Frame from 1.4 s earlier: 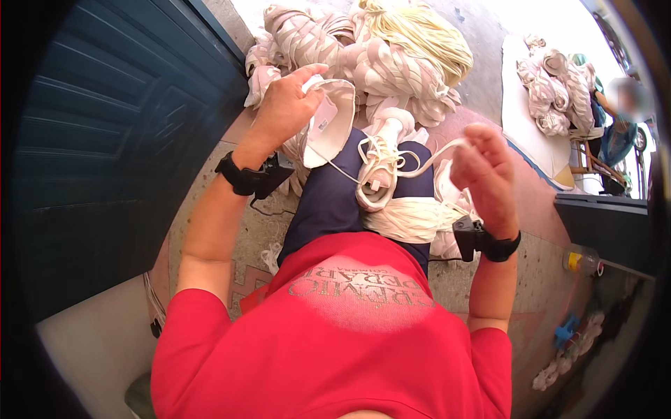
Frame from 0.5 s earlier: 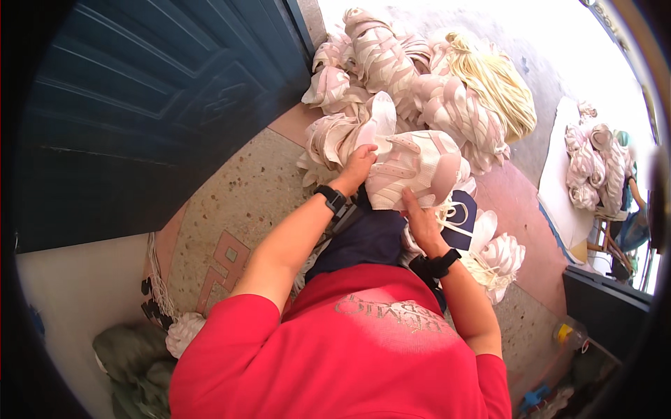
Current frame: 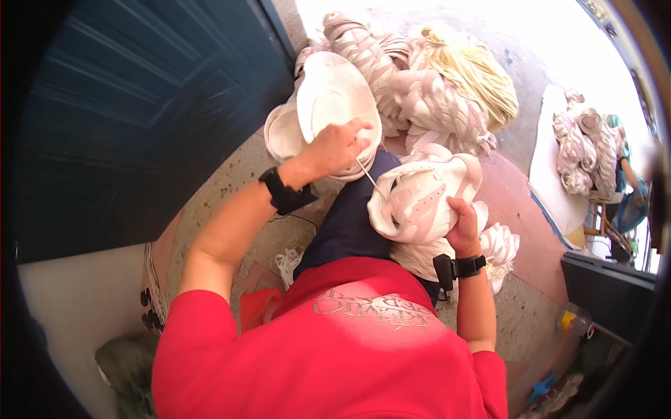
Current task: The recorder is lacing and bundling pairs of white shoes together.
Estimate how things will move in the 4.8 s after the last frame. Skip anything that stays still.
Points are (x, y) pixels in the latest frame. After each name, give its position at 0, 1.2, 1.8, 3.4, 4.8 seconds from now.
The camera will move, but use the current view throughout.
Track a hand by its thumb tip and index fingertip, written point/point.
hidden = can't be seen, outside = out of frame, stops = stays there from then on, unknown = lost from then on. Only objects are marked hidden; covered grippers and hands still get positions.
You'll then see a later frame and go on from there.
strung stack of shoe uppers: (327, 110) (324, 187) stops
cream flat shoelace: hidden (436, 229) (437, 232) (388, 231) (405, 183)
left hand: (367, 149)/(367, 133) (393, 218)/(395, 205) (385, 227)/(400, 223) (423, 213)/(415, 221) (417, 184)/(415, 179)
right hand: (449, 200)/(438, 190) (420, 246)/(422, 242) (424, 231)/(421, 224) (418, 230)/(404, 235) (428, 188)/(427, 190)

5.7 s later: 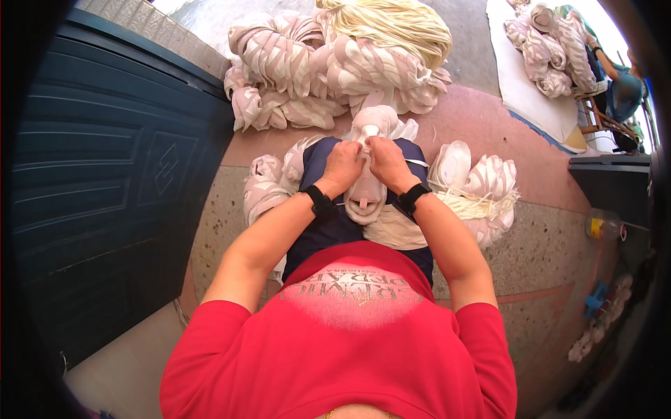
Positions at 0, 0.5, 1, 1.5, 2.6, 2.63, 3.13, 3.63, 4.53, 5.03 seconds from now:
strung stack of shoe uppers: (270, 186) (270, 186) (270, 186) (270, 186) (223, 203) (226, 201) (253, 196) (216, 199) (265, 168) (265, 168)
left hand: (363, 159)/(359, 149) (336, 141)/(336, 137) (96, 220)/(102, 218) (195, 162)/(197, 162) (239, 173)/(247, 169) (240, 173)/(249, 168) (270, 227)/(272, 229) (176, 164)/(183, 158) (239, 158)/(238, 153) (335, 140)/(335, 141)
right hand: (376, 155)/(373, 147) (391, 155)/(396, 145) (586, 199)/(583, 192) (611, 205)/(614, 192) (286, 203)/(272, 182) (285, 200)/(273, 182) (288, 176)/(288, 171) (261, 145)/(263, 150) (409, 157)/(406, 150) (417, 175)/(418, 177)

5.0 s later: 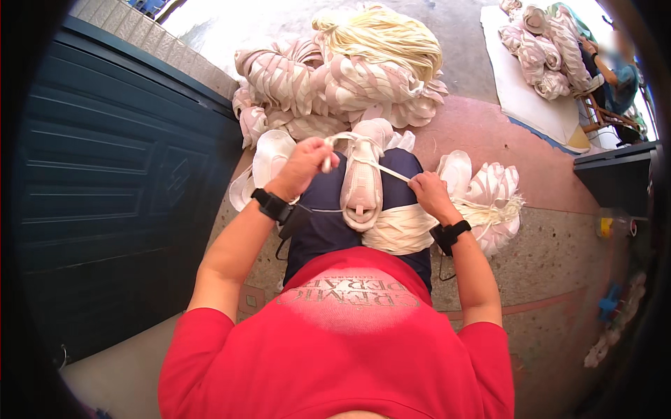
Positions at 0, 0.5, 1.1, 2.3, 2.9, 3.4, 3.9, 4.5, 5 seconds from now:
cream flat shoelace: (366, 160) (356, 160) (344, 162) (358, 161) stops
left hand: (329, 151)/(330, 151) (194, 146)/(198, 147) (127, 160)/(131, 159) (344, 170)/(345, 173) (346, 163)/(344, 166) (356, 170)/(346, 165) (347, 175)/(349, 170) (349, 171)/(352, 167) (351, 170)/(350, 164)
right hand: (411, 182)/(414, 184) (518, 172)/(513, 164) (615, 253)/(616, 250) (385, 165)/(385, 167) (379, 167)/(379, 167) (375, 174)/(385, 171) (383, 174)/(382, 173) (379, 177)/(376, 173) (341, 199)/(344, 194)

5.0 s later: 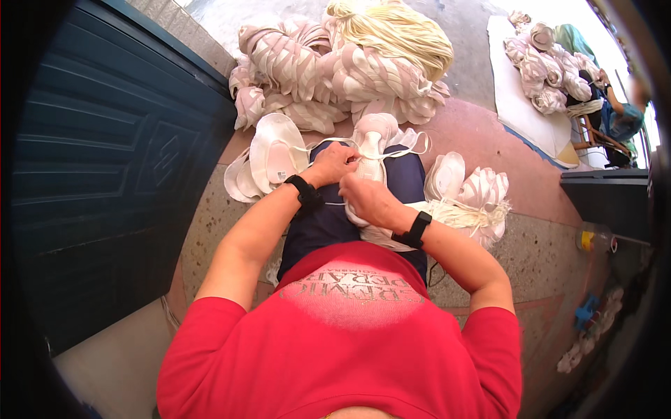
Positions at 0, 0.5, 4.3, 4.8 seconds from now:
left hand: (357, 162)/(357, 157) (357, 165)/(359, 158) (375, 130)/(379, 123) (328, 165)/(334, 164)
right hand: (349, 192)/(352, 187) (369, 167)/(371, 167) unknown

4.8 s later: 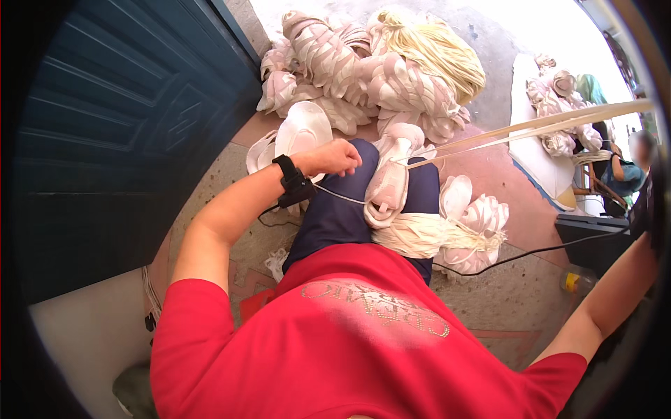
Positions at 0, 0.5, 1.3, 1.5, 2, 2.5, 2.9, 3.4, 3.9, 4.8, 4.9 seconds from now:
cream flat shoelace: hidden (402, 158) (392, 165) (390, 165) (386, 165) (388, 164) (389, 164) (390, 165) (407, 164) (423, 170) (427, 171)
left hand: (354, 163)/(358, 162) (380, 84)/(383, 96) (373, 161)/(372, 165) (374, 165)/(372, 165) (368, 168)/(364, 168) (371, 160)/(365, 160) (375, 160)/(370, 161) (381, 176)/(375, 168) (405, 151)/(407, 142) (410, 157)/(409, 147) (395, 140)/(398, 130)

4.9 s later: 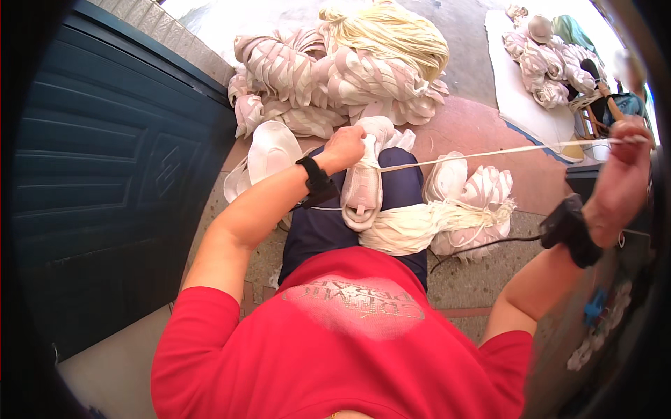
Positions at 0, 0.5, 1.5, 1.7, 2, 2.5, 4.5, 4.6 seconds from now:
cream flat shoelace: (383, 169) (361, 164) (377, 156) (384, 152) (361, 167) stops
left hand: (361, 138)/(363, 126) (349, 165)/(350, 151) (373, 179)/(377, 174) (360, 142)/(364, 148) (188, 105)/(192, 110) (340, 165)/(342, 172) (359, 172)/(347, 168) (356, 184)/(344, 177)
right hand: (642, 130)/(633, 116) (358, 178)/(362, 175) unknown

